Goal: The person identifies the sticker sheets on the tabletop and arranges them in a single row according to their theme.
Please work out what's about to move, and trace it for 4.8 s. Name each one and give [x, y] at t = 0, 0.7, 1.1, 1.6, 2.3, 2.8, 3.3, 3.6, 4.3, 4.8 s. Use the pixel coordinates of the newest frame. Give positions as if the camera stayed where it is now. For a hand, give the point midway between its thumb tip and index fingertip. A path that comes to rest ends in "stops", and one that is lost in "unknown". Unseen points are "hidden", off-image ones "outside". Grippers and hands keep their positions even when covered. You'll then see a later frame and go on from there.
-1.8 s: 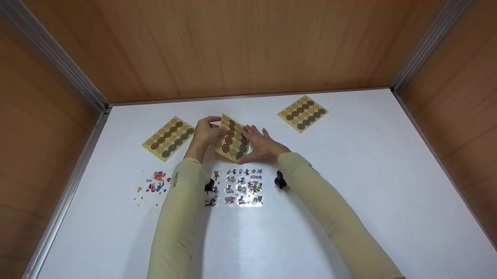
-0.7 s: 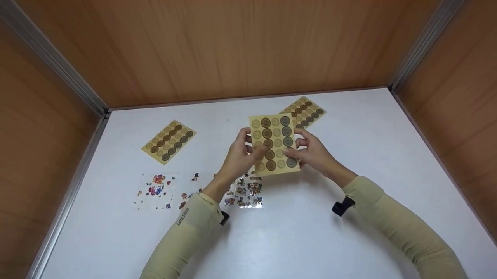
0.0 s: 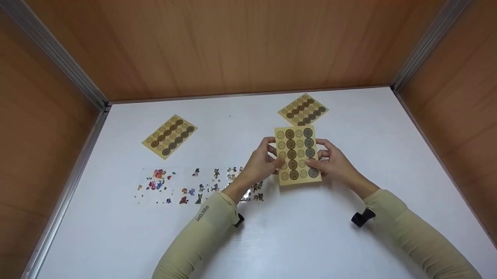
yellow sheet of round stickers: [297, 155] [301, 163] [302, 166] [302, 167] [301, 168] [300, 168] [301, 168] [299, 169] stops
left hand: [279, 150] [280, 158] [280, 161] [282, 162] [279, 161] [279, 161] [280, 161] [271, 151] [186, 133] [157, 136]
right hand: [305, 151] [309, 156] [308, 160] [308, 161] [306, 166] [307, 166] [306, 166] [296, 158] [256, 147] [233, 144]

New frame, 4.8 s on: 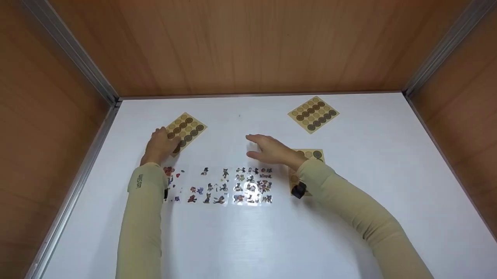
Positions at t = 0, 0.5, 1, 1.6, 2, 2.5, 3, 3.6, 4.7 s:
yellow sheet of round stickers: [180, 133] [182, 132] [183, 133] [185, 132] [187, 131] [189, 131] [193, 131] [192, 128] hidden
right hand: [243, 145] [219, 140] [194, 142] [194, 143] [196, 144] [196, 144] [198, 144] [201, 140] unknown

